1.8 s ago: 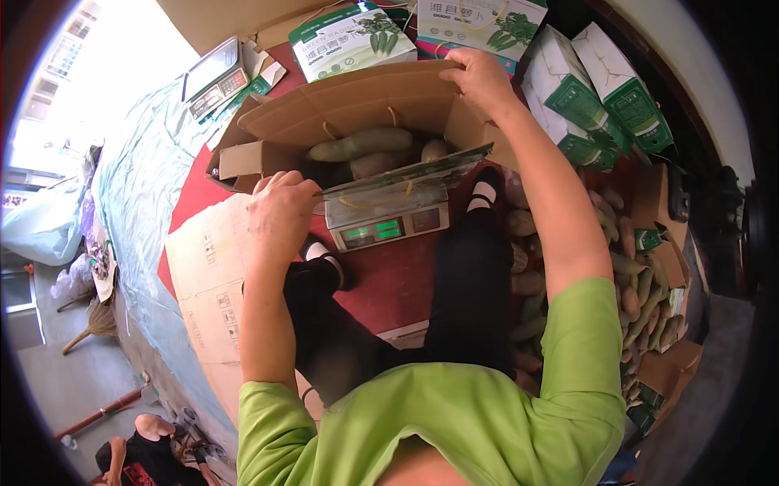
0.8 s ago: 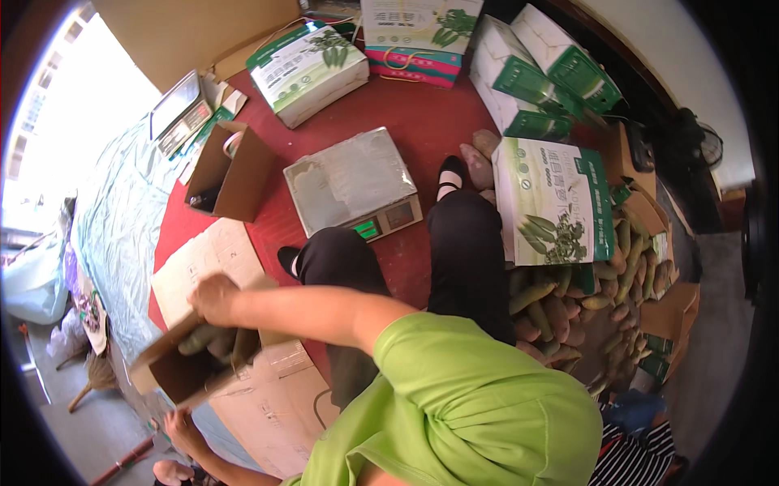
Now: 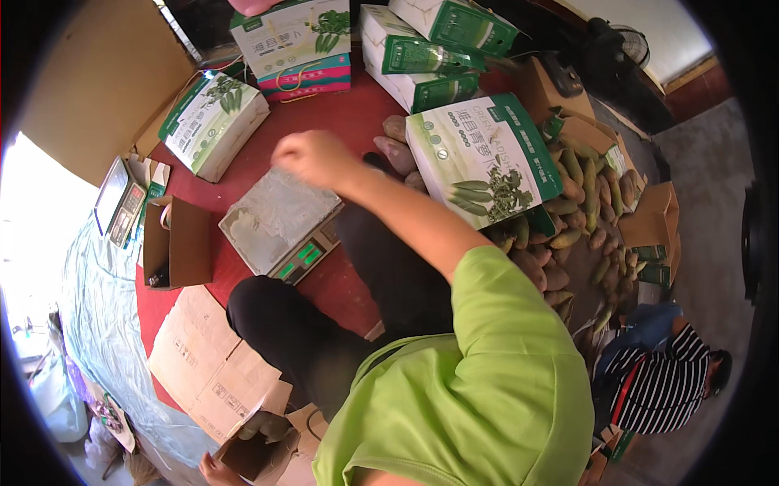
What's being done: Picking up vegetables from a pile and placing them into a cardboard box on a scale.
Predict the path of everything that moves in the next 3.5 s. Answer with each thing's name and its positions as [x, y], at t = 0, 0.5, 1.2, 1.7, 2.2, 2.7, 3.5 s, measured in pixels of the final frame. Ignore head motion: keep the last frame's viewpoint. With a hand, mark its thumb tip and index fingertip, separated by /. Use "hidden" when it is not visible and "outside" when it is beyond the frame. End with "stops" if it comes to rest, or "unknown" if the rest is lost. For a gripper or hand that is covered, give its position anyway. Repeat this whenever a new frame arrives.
green and white cardboard box: [256, 447] [234, 446] stops
green and white cardboard box: [482, 162] [487, 165] [482, 145] [505, 136] [424, 87] [260, 161] [267, 182]
left hand: [210, 459]/[206, 454] [207, 260]/[209, 250] [290, 234]/[292, 229] [282, 232]/[284, 225] [267, 221]/[266, 204] [246, 212]/[230, 180] [231, 233]/[230, 225]
right hand: [278, 162]/[278, 159] [536, 202]/[538, 199] [548, 161]/[550, 165] [534, 116]/[544, 128] [497, 62]/[509, 76] [351, 129]/[345, 132] [449, 193]/[444, 190]

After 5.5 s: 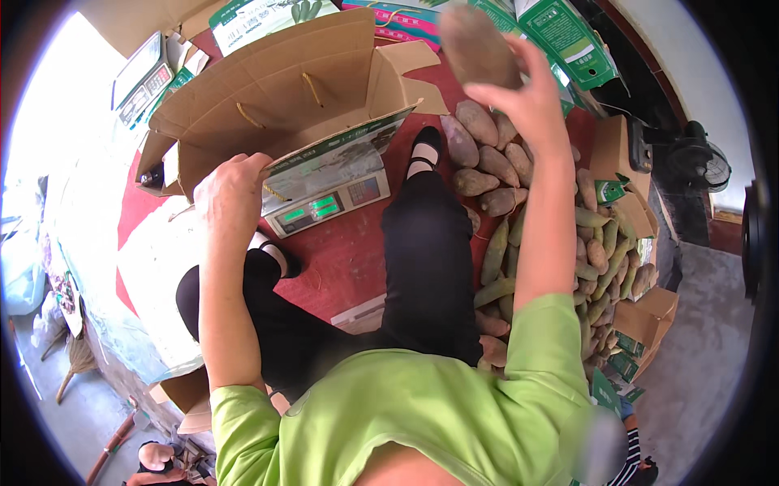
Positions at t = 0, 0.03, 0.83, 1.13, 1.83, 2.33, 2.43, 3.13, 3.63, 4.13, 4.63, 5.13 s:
green and white cardboard box: [292, 122] [293, 121] [307, 123] [309, 123] [304, 126] [299, 129] [296, 130] [304, 125] [315, 122] [320, 122] [313, 126] [302, 118]
plump brown radish: [477, 51] [464, 36] [358, 115] stops
curved green radish: [495, 292] [495, 292] [495, 292] [495, 292] [495, 292] [505, 236] [515, 202] [340, 113] hidden hidden hidden hidden
long green radish: [495, 252] [495, 252] [495, 252] [495, 252] [495, 252] [495, 252] [495, 252] [495, 252] [495, 252] [495, 252] [484, 238] [484, 235]
right hand: [478, 102]/[506, 56] [461, 85]/[485, 32] [463, 80]/[463, 61] [511, 207]/[513, 204] [513, 275]/[528, 277] [522, 227]/[533, 223] [546, 198]/[556, 194] [370, 65]/[379, 51] [509, 225]/[511, 223] [480, 262]/[496, 258] [460, 255]/[473, 254] [470, 250]/[472, 252]

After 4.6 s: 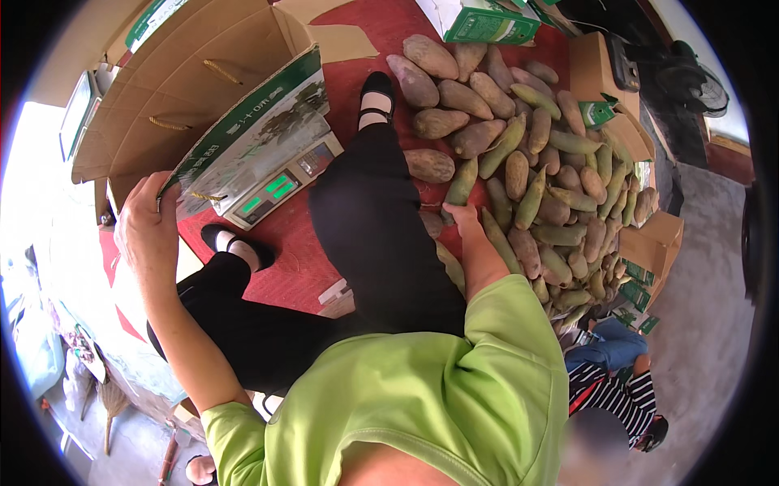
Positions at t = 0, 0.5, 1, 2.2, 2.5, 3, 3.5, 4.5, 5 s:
green and white cardboard box: [219, 118] [201, 116] [190, 124] [198, 118] [214, 120] [229, 114] [222, 114] [200, 124] [203, 131]
long green radish: [461, 185] [464, 182] [463, 135] [242, 108] hidden hidden hidden hidden hidden
long pale green radish: [450, 265] [450, 265] [450, 265] [450, 265] [450, 265] [450, 265] [447, 246] outside [195, 128]
left hand: [172, 183]/[170, 176] [174, 183]/[175, 177] [191, 199]/[194, 193] [178, 186]/[180, 180] [176, 180]/[174, 173] [167, 175]/[165, 165] [169, 178]/[169, 169] [180, 177]/[179, 173] [178, 176]/[176, 169]
right hand: [444, 202]/[459, 199] [453, 196]/[456, 198] [469, 188]/[469, 167] [273, 37]/[263, 10] [461, 96]/[462, 82] [443, 257]/[450, 247] [433, 273]/[440, 247] outside outside

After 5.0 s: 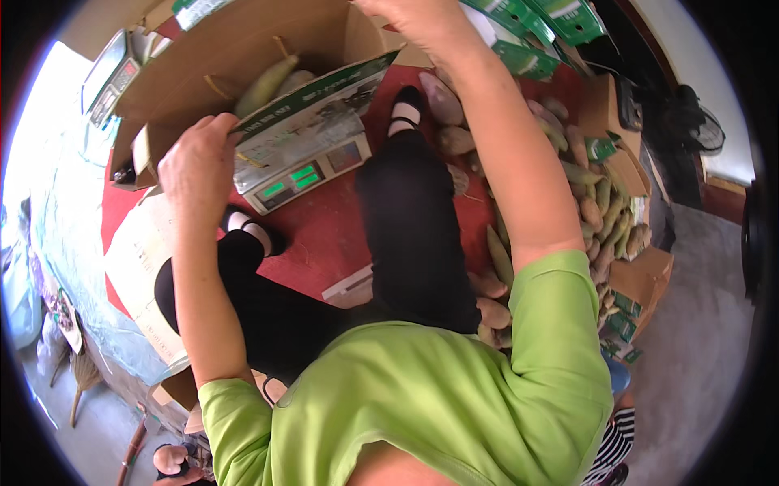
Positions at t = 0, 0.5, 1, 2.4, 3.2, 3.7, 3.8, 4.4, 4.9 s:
green and white cardboard box: [268, 97] [283, 96] [290, 97] [261, 101] [268, 97] [276, 101] [284, 98] [283, 94] [278, 97]
tapered green radish: [499, 255] [499, 255] [499, 255] [513, 207] [289, 84] stops
left hand: [233, 133]/[231, 127] [226, 128]/[224, 120] [222, 129]/[220, 123] [237, 132]/[234, 125] [234, 132]/[231, 124] [227, 130]/[223, 119] [226, 129]/[223, 119] [218, 128]/[217, 116] [230, 130]/[227, 120]
right hand: outside [488, 190]/[489, 187] [506, 278]/[516, 271] [534, 225]/[533, 225] [413, 22]/[410, 16] [480, 220]/[477, 221] [478, 245]/[475, 246] [504, 273]/[517, 273] [495, 274]/[505, 272]

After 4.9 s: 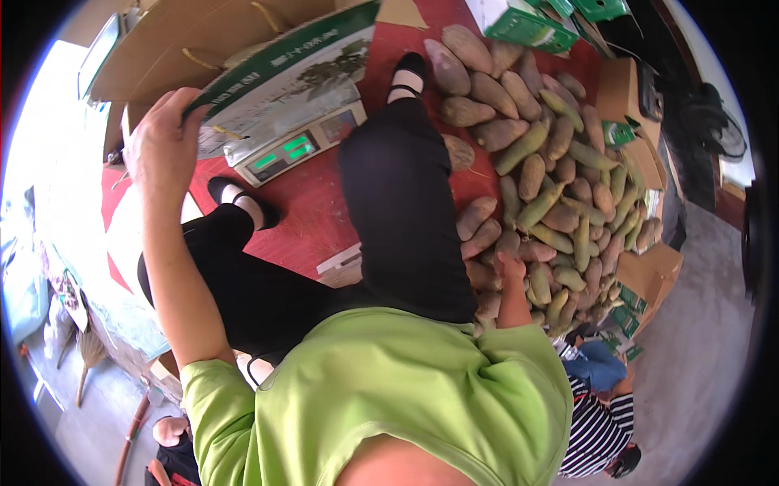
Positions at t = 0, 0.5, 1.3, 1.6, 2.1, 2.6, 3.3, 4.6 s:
green and white cardboard box: [250, 67] [232, 57] [235, 75] [245, 70] [260, 64] [249, 70] [225, 60] [222, 63]
oval brown radish: [508, 247] [517, 186] [215, 67] hidden hidden hidden hidden hidden
small green radish: [539, 207] [539, 207] [539, 207] [539, 207] [539, 207] [539, 207] [513, 203] [224, 66]
left hand: [199, 106]/[196, 96] [207, 117]/[205, 112] [208, 111]/[205, 102] [205, 108]/[201, 98] [202, 104]/[196, 95] [207, 102]/[199, 91] [218, 109]/[207, 109] [214, 106]/[204, 95]
right hand: [497, 253]/[508, 252] [513, 214]/[519, 201] outside [507, 69]/[504, 58] [510, 211]/[517, 207] [511, 214]/[517, 206] [520, 206]/[528, 199] [458, 33]/[448, 28]

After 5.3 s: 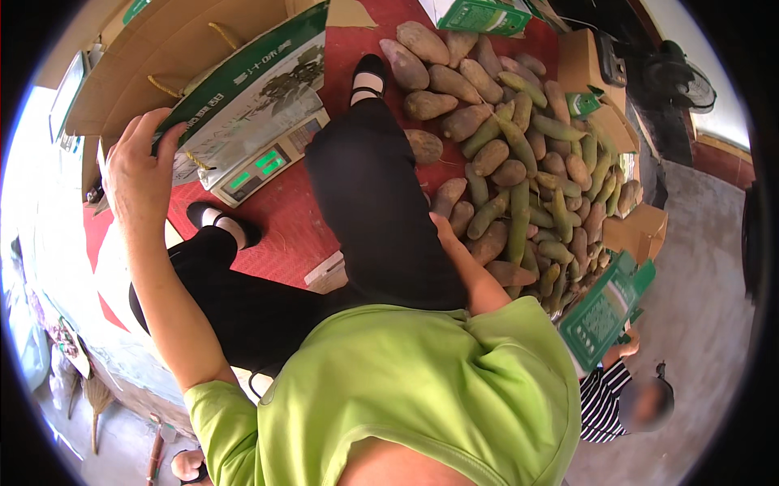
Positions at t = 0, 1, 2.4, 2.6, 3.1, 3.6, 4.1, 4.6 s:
green and white cardboard box: [219, 85] [200, 99] [180, 90] [175, 92] [170, 101] [189, 100] [164, 97] [169, 94]
large long green radish: [519, 221] [519, 221] [521, 57] outside [196, 81] stops
left hand: [176, 126]/[165, 116] [174, 129]/[164, 120] [179, 132]/[168, 134] [180, 132]/[168, 125] [167, 134]/[152, 128] [164, 135]/[150, 126] [162, 138]/[157, 135] [165, 146]/[161, 145]
right hand: [421, 219]/[417, 218] [466, 232]/[464, 222] [586, 92]/[597, 79] outside [397, 65]/[398, 59] [428, 174]/[428, 174] outside outside

